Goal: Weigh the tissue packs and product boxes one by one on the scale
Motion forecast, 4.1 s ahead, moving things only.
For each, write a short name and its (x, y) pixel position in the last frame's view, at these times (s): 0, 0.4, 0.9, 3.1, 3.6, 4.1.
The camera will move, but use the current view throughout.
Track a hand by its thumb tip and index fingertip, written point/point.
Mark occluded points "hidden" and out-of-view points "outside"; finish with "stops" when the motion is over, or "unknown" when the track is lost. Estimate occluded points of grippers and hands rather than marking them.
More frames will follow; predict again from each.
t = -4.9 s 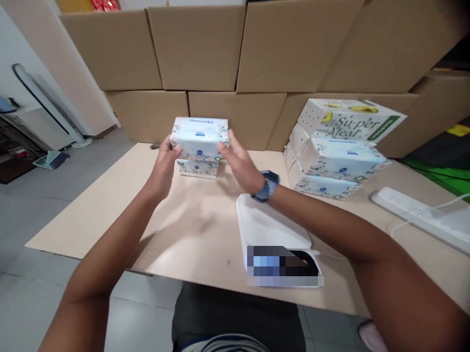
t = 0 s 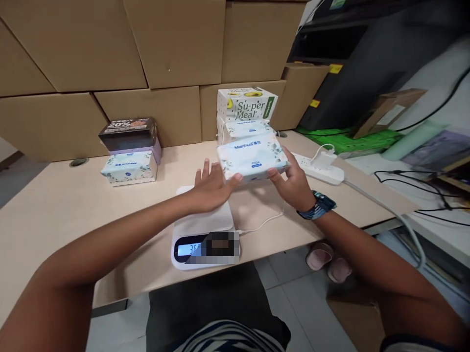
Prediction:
blue floral Manhua tissue pack: (252, 158) (256, 172) stops
blue floral Manhua tissue pack: (131, 167) (131, 167) (107, 184) (214, 189) (212, 191) (276, 113)
left hand: (239, 174)/(226, 163) (171, 170)/(152, 147) (129, 186)/(114, 172) (145, 222)/(154, 184) unknown
right hand: (264, 173)/(276, 143) (264, 183)/(260, 170) (111, 154)/(113, 172) unknown

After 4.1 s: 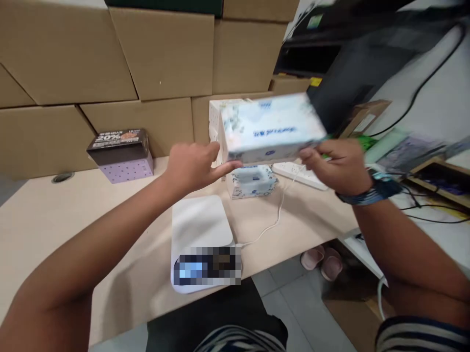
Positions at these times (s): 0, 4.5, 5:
left hand: (241, 160)/(206, 163) (144, 215)/(156, 197) (140, 219)/(154, 196)

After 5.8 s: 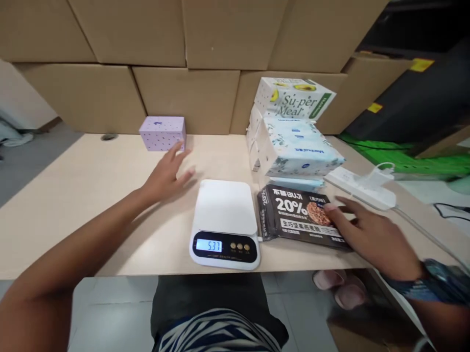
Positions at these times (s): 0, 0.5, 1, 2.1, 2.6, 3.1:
dark BUJI oat crisp box: (305, 215) (250, 205) stops
purple dotted box: (163, 133) (155, 129) (197, 100) (251, 184) (229, 185) (345, 172)
left hand: (194, 171)/(191, 150) (150, 128)/(144, 127) (167, 123)/(146, 76) (135, 158)/(149, 158) (178, 189)/(203, 169) (302, 183)/(294, 145)
right hand: (327, 205)/(325, 208) (165, 113)/(174, 121) (200, 104)/(193, 112) unknown

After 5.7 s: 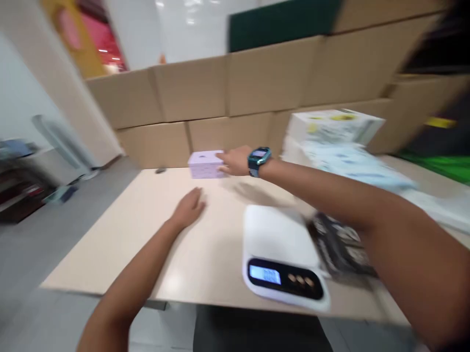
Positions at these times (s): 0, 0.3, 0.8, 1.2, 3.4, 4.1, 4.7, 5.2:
dark BUJI oat crisp box: (342, 244) (377, 238) (409, 232) (282, 207) (291, 219) (202, 133) (209, 150) (210, 149)
left hand: (208, 200)/(204, 189) (321, 268)/(309, 227) (397, 282)/(368, 209) (275, 217)/(276, 204) (220, 197)/(231, 195) (202, 133)/(189, 121) (199, 156)/(198, 153) (198, 159)/(176, 136)

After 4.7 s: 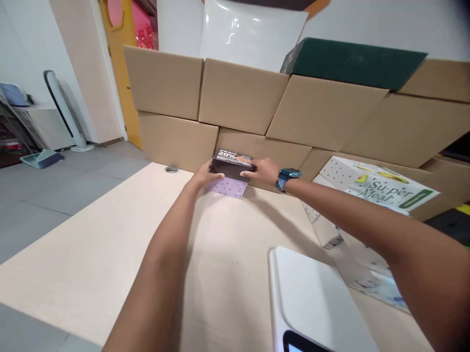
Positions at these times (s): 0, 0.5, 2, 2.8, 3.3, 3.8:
blue floral Manhua tissue pack: (371, 256) (371, 256) hidden (339, 301) (238, 221) (221, 197)
left hand: (223, 168)/(221, 164) (225, 171)/(205, 139) (266, 247)/(259, 220) (286, 256)/(280, 235) (204, 199)/(206, 191) (220, 197)/(210, 189)
right hand: (242, 174)/(248, 169) (265, 188)/(267, 163) unknown

